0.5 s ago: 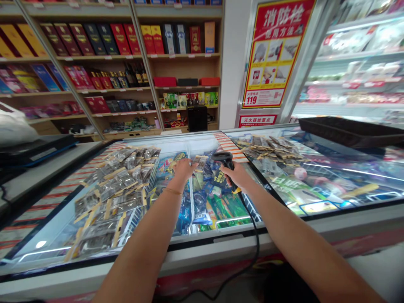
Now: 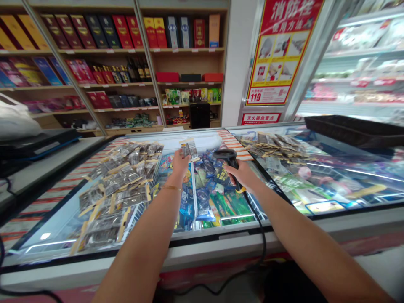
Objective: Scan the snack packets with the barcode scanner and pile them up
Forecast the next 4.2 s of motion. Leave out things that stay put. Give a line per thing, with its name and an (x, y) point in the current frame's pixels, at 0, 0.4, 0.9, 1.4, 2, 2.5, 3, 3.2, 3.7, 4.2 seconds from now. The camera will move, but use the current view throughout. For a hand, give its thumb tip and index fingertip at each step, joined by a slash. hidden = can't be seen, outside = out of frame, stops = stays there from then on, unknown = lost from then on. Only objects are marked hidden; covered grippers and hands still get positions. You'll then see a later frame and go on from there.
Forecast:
black corded barcode scanner: (230, 162) (225, 165) (226, 164) (225, 164) (230, 161) (301, 146) (299, 145) (266, 148) (227, 159) (233, 160)
clear snack packet with tan edges: (189, 150) (188, 149) (189, 149) (189, 149) (186, 150) (238, 134) hidden hidden hidden hidden
left hand: (190, 156)/(186, 151) (189, 156)/(185, 151) (189, 156)/(186, 151) (189, 157)/(185, 152) (186, 156)/(184, 152) (241, 136)/(234, 133) (247, 134)/(238, 130) (216, 143)/(208, 138) (155, 163)/(154, 160) (196, 158)/(194, 159)
right hand: (221, 167)/(226, 166) (217, 173)/(222, 171) (218, 173)/(222, 172) (218, 173)/(222, 171) (222, 168)/(226, 167) (287, 148)/(294, 150) (285, 146)/(292, 147) (255, 149)/(262, 150) (218, 162)/(224, 162) (223, 163)/(228, 163)

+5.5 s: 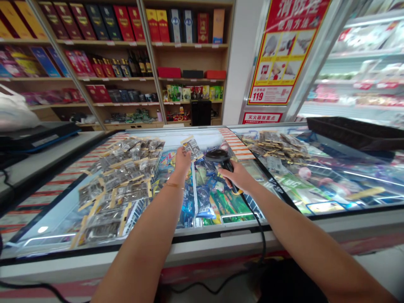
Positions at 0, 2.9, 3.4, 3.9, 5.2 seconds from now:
black corded barcode scanner: (224, 162) (323, 141) (256, 149) (235, 159) (235, 160)
right hand: (216, 170)/(221, 168) (307, 143)/(314, 144) (244, 150)/(252, 152) (224, 162)/(230, 163) (225, 162)/(230, 163)

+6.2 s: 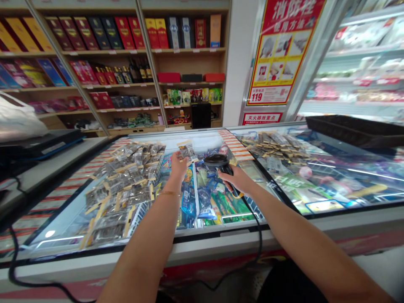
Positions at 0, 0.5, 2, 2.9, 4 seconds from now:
black corded barcode scanner: (223, 166) (223, 166) (270, 148) (239, 162) (231, 164)
clear snack packet with tan edges: hidden hidden hidden (197, 157) (196, 148)
right hand: (216, 175)/(220, 173) (217, 175)/(221, 173) (259, 149)/(266, 151) (230, 165)/(234, 165) (223, 173)/(227, 170)

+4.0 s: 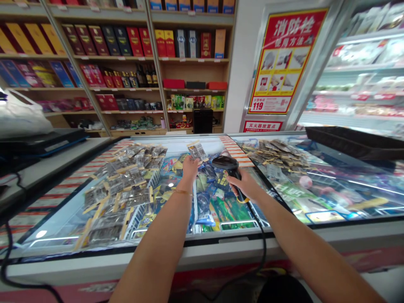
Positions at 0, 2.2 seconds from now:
black corded barcode scanner: (231, 169) (277, 167)
right hand: (223, 178)/(227, 175) (265, 167)/(272, 169)

